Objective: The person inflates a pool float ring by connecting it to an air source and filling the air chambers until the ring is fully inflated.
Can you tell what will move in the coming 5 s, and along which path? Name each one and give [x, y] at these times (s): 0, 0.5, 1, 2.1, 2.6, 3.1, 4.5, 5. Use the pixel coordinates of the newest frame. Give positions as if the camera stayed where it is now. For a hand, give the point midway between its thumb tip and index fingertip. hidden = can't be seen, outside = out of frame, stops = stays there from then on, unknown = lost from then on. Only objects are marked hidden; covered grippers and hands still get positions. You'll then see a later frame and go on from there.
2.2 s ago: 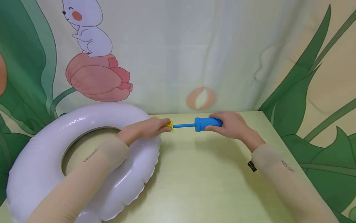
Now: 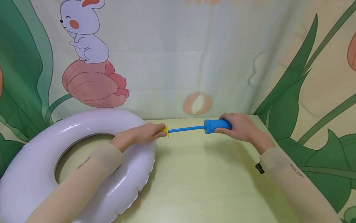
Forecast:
blue hand air pump with yellow nozzle: [211, 126] [190, 129] [184, 130] [196, 127] [183, 130] [203, 130] [189, 136] [208, 131]
right hand: [209, 126] [190, 128] [185, 130] [195, 126] [183, 129] [201, 130] [188, 134] [206, 129]

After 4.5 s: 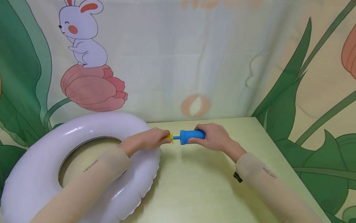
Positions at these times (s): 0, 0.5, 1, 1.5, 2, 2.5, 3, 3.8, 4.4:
inflatable swim ring, white with a printed side: [82, 171] [74, 172] [79, 169] [82, 169] [73, 173] [75, 172] [81, 171] [77, 173] [84, 170]
blue hand air pump with yellow nozzle: [187, 136] [206, 131] [189, 128] [180, 129] [201, 128] [192, 128] [178, 133] [207, 128] [189, 131]
left hand: [166, 138] [158, 136] [162, 133] [163, 133] [155, 135] [159, 135] [164, 136] [161, 134] [167, 134]
right hand: [187, 135] [204, 129] [188, 128] [180, 129] [198, 128] [190, 129] [179, 133] [205, 129] [188, 130]

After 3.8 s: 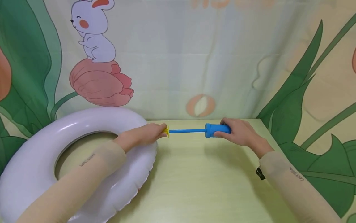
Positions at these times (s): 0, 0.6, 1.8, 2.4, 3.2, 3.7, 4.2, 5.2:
inflatable swim ring, white with a printed side: [79, 166] [87, 163] [88, 166] [89, 165] stops
blue hand air pump with yellow nozzle: [212, 130] [193, 131] [189, 142] [187, 146] [191, 142] [192, 142] [194, 148] [206, 145]
left hand: [164, 133] [170, 133] [149, 136] [149, 138] stops
right hand: [210, 131] [192, 131] [181, 138] [172, 143] [176, 140] [177, 140] [179, 143] [191, 141]

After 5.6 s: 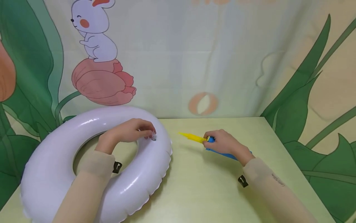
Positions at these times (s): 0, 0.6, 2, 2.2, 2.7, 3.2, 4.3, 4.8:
inflatable swim ring, white with a printed side: [97, 164] [98, 164] [98, 165] [98, 164] [99, 165] [99, 165] [122, 160] [129, 160]
blue hand air pump with yellow nozzle: [214, 144] [216, 146] [227, 147] [228, 147] [230, 148] [232, 150] [214, 150] [214, 150]
left hand: [153, 132] [154, 132] [153, 137] [153, 138] [153, 139] [153, 139] [173, 132] [171, 132]
right hand: [198, 140] [200, 139] [211, 133] [212, 133] [217, 135] [218, 135] [194, 130] [192, 133]

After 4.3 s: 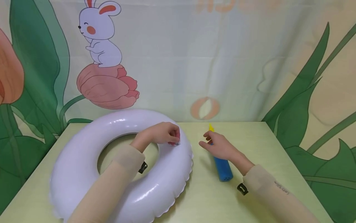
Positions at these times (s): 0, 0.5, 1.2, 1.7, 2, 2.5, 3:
inflatable swim ring, white with a printed side: [122, 165] [129, 165] [129, 165] [129, 165] [130, 165] [129, 160] [132, 143]
left hand: [174, 138] [172, 137] [106, 135] [78, 144] [79, 152] [78, 146] [75, 131]
right hand: [196, 136] [194, 139] [188, 141] [186, 142] [186, 142] [188, 139] [191, 127]

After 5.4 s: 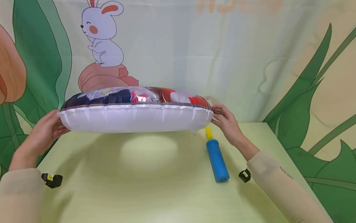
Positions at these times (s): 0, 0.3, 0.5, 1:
inflatable swim ring, white with a printed side: [136, 110] [137, 125] [139, 135] [142, 153]
right hand: [204, 111] [205, 112] [204, 116] [201, 128]

